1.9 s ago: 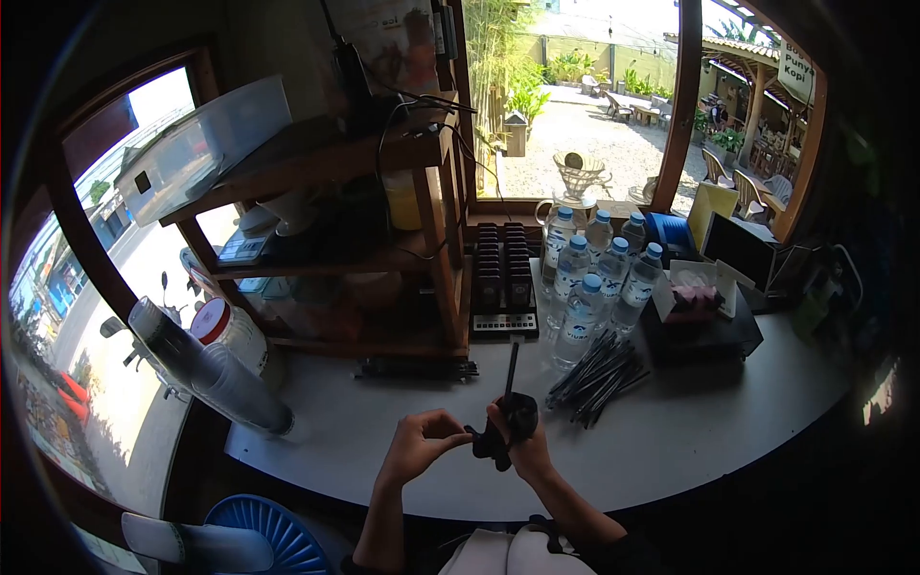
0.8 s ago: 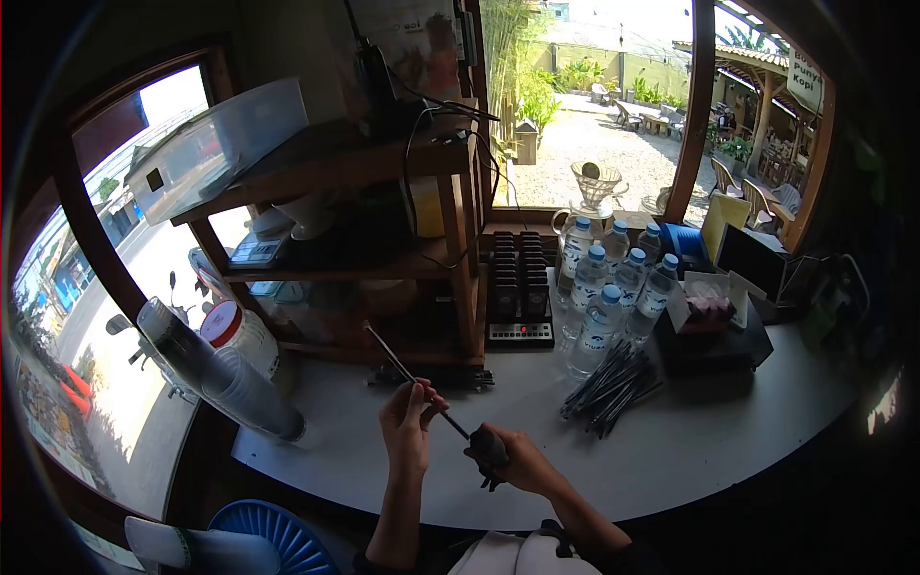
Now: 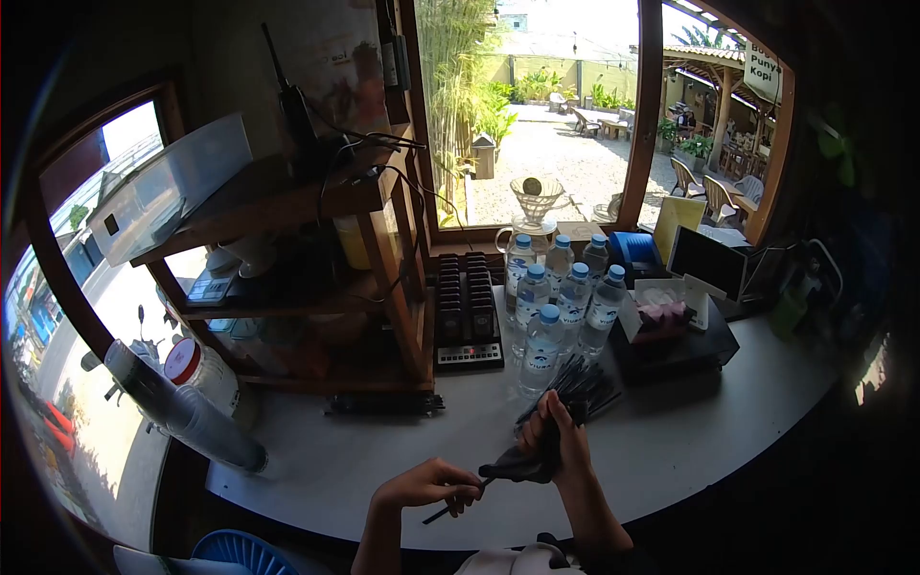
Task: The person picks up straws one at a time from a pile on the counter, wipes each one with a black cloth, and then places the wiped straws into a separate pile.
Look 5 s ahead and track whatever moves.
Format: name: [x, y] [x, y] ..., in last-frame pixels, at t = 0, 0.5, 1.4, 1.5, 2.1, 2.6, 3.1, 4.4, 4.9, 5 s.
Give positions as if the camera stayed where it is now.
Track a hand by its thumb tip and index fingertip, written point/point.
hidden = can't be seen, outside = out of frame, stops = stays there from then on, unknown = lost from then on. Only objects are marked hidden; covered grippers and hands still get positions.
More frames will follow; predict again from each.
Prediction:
black cloth: [532, 454] [670, 425] [516, 442] [501, 443] [473, 426] [484, 457] [533, 441] [512, 441] [555, 394] [551, 407]
black wrapped straw: [469, 493] [566, 389] hidden hidden hidden hidden hidden hidden hidden hidden
black wrapped straw: hidden hidden hidden hidden [416, 427] [434, 429] [481, 439] [451, 403] [511, 451] [516, 462]
left hand: [477, 493]/[481, 495] [572, 400]/[557, 395] [404, 428]/[402, 414] [403, 424]/[402, 411] [412, 419]/[410, 410] [432, 427]/[427, 424] [426, 448]/[429, 440] [470, 402]/[483, 403] [509, 415]/[527, 436] [525, 422]/[533, 439]
right hand: [557, 391]/[546, 414] [680, 381]/[676, 394] [519, 421]/[512, 408] [504, 422]/[498, 409] [486, 403]/[476, 393] [471, 469]/[472, 444] [526, 443]/[521, 425] [494, 452]/[492, 437] [570, 361]/[545, 355] [547, 382]/[527, 385]

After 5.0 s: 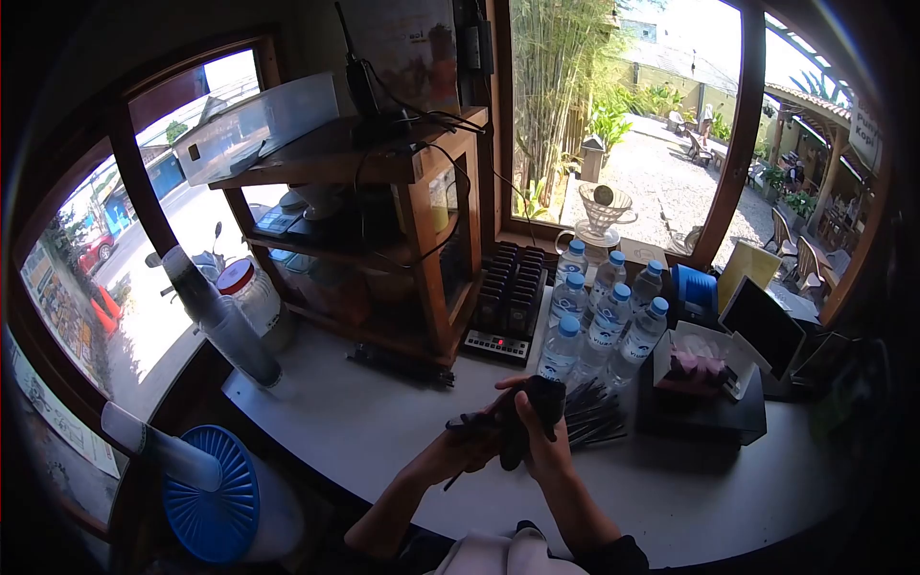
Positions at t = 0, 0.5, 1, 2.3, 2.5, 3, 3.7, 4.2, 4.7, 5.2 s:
black cloth: [517, 417] [635, 427] [574, 484] [487, 453] [480, 452] [492, 448] [484, 462] [505, 459] [521, 446] [668, 447]
black wrapped straw: [471, 457] [507, 437] [556, 415] hidden hidden hidden hidden hidden hidden hidden
black wrapped straw: hidden hidden hidden hidden hidden [389, 365] [465, 415] [473, 378] [482, 440] [435, 420]
left hand: [495, 423]/[499, 442] [501, 445]/[511, 459] [578, 432]/[582, 412] [416, 384]/[419, 378] [414, 376]/[416, 368] [403, 367]/[404, 357] [452, 398]/[446, 382] [479, 384]/[494, 389] [501, 444]/[499, 456] [441, 420]/[453, 432]
right hand: [519, 391]/[506, 387] [671, 377]/[658, 390] [552, 475]/[551, 462] [462, 444]/[465, 433] [460, 439]/[462, 431] [482, 424]/[479, 421] [461, 451]/[473, 451] [484, 449]/[491, 449] [521, 425]/[514, 415] [735, 428]/[704, 427]

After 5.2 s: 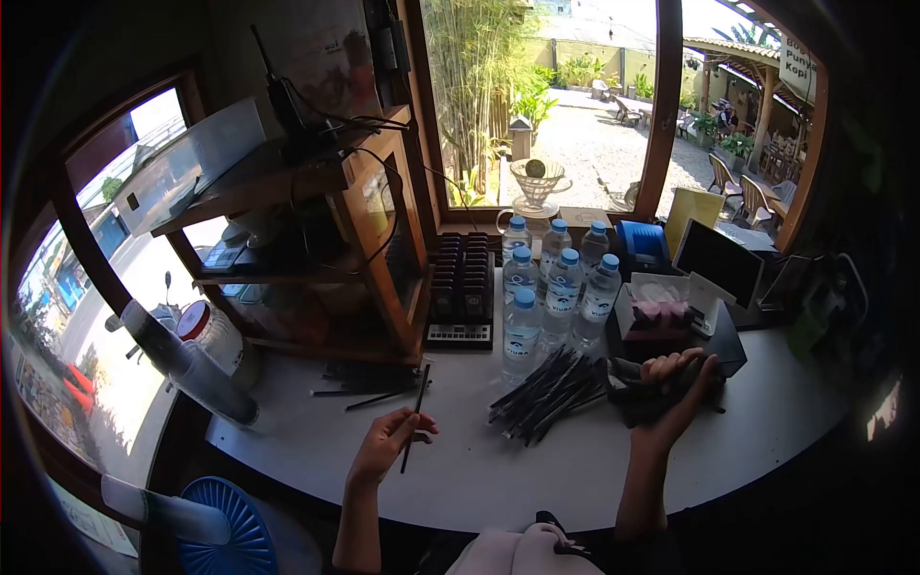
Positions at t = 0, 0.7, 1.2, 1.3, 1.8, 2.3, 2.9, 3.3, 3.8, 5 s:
black cloth: [650, 391] [574, 457] [570, 433] [574, 420] [554, 416] [478, 432] [444, 401] [445, 410] [485, 399] [527, 462]
black wrapped straw: [415, 417] [508, 412] [528, 404] [530, 400] [526, 395] hidden hidden hidden hidden hidden
black wrapped straw: [382, 397] [382, 397] [382, 397] [382, 397] [382, 397] [392, 396] [455, 381] [437, 391] [414, 403] [495, 372]
left hand: [421, 416]/[436, 426] [520, 416]/[525, 420] [538, 414]/[542, 402] [531, 416]/[535, 401] [531, 412]/[529, 398] [384, 401]/[381, 392] [424, 415]/[429, 409] [429, 448]/[432, 454] [421, 426]/[423, 423] [513, 405]/[502, 402]
right hand: [712, 358]/[681, 364] [549, 463]/[561, 452] [567, 406]/[552, 396] [568, 393]/[557, 384] [539, 407]/[543, 395] [455, 416]/[454, 417] [453, 381]/[446, 368] [458, 359]/[444, 390] [546, 370]/[492, 354] [507, 458]/[509, 455]

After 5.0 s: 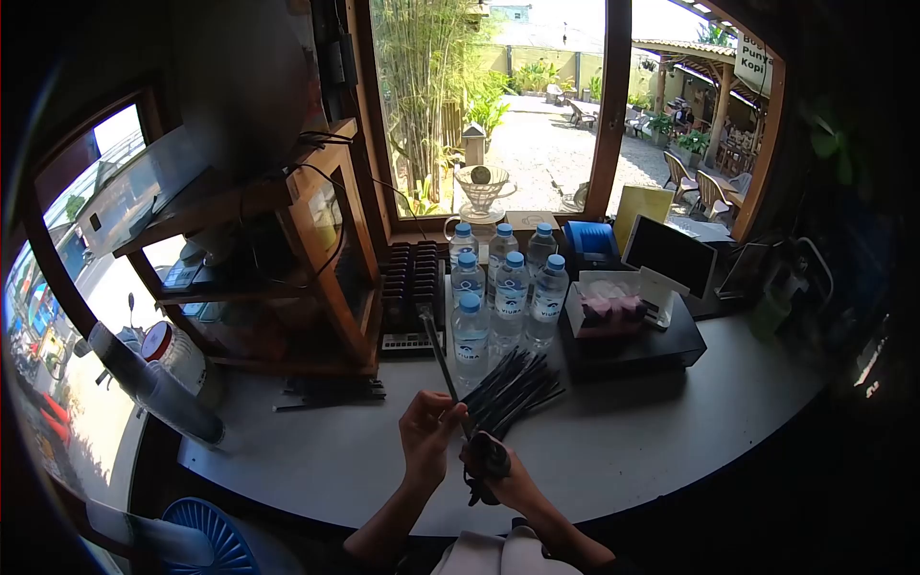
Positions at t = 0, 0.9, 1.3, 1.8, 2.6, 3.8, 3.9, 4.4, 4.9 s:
black cloth: [484, 463] [517, 450] [446, 451] [390, 438] [345, 410] [393, 440] [399, 436] [422, 459] [407, 474]
black wrapped straw: [447, 377] [482, 385] hidden hidden hidden hidden hidden hidden hidden
black wrapped straw: [319, 405] [319, 405] [319, 405] [332, 418] [374, 390] [350, 389] [353, 387] [308, 398] [305, 409]
left hand: [462, 407]/[452, 405] [469, 395]/[463, 393] [326, 417]/[317, 406] [314, 423]/[315, 417] [327, 434]/[330, 421] [370, 420]/[370, 418] [376, 419]/[376, 414] [321, 401]/[324, 402] [318, 415]/[321, 412]
right hand: [464, 460]/[466, 457] [497, 446]/[499, 442] [453, 430]/[450, 429] [410, 407]/[394, 413] [357, 395]/[357, 389] [387, 436]/[382, 426] [394, 433]/[392, 416] [432, 470]/[421, 441] [413, 472]/[399, 451]

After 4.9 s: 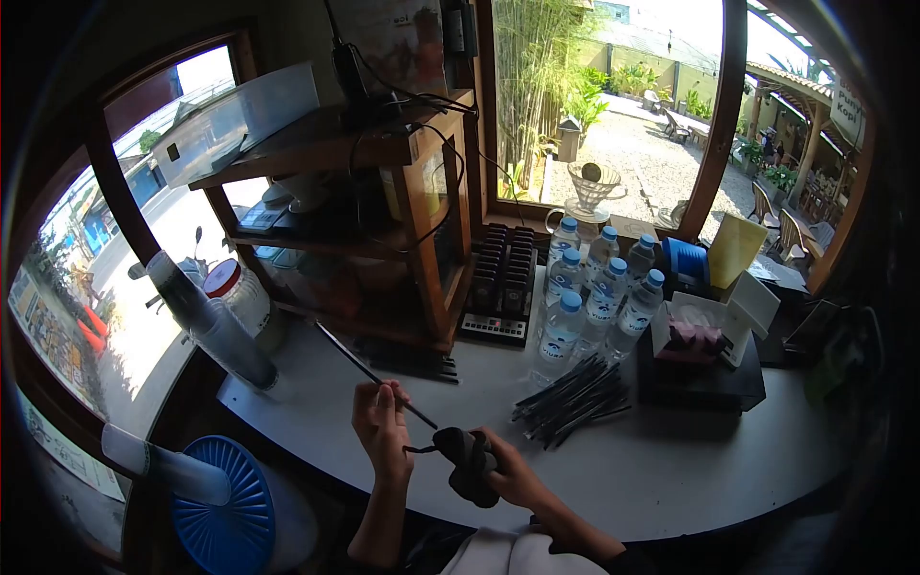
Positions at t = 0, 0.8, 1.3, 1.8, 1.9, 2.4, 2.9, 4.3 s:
black cloth: [469, 463] [564, 439] [486, 439] [480, 427] [480, 424] [425, 402] [481, 356] [419, 389]
black wrapped straw: [377, 377] [554, 386] hidden hidden hidden hidden hidden hidden
black wrapped straw: hidden hidden hidden [413, 383] [408, 388] [404, 435] [364, 412] [342, 356]
left hand: [395, 389]/[399, 386] [548, 398]/[549, 390] [419, 388]/[417, 374] [423, 388]/[420, 381] [423, 391]/[419, 386] [414, 408]/[420, 406] [374, 414]/[377, 416] [361, 376]/[370, 376]
right hand: [475, 462]/[466, 439] [578, 424]/[575, 414] [492, 427]/[487, 419] [486, 414]/[480, 407] [489, 410]/[484, 402] [430, 400]/[431, 386] [511, 334]/[493, 319] [429, 390]/[420, 376]

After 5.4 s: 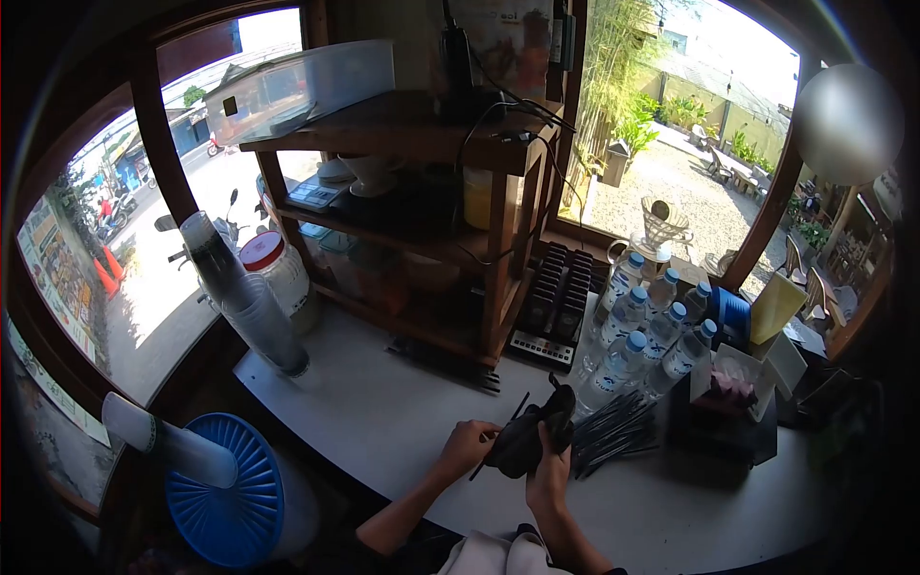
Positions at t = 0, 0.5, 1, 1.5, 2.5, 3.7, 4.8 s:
black cloth: [529, 436] [516, 439] [513, 438] [477, 399] [424, 432] [491, 435] [503, 480]
black wrapped straw: [499, 437] [510, 432] [522, 427] [533, 422] stops
black wrapped straw: hidden hidden [457, 391] [457, 403] [373, 365] [463, 383] [515, 433]
left hand: [501, 440]/[503, 429] [452, 385]/[455, 374] [455, 393]/[456, 389] [452, 410]/[454, 408] [379, 376]/[382, 370] [456, 398]/[455, 391] [524, 416]/[519, 407]
right hand: [544, 427]/[548, 416] [525, 429]/[524, 419] [524, 427]/[527, 416] [480, 397]/[476, 384] [417, 420]/[417, 412] [493, 437]/[495, 416] [508, 487]/[499, 466]

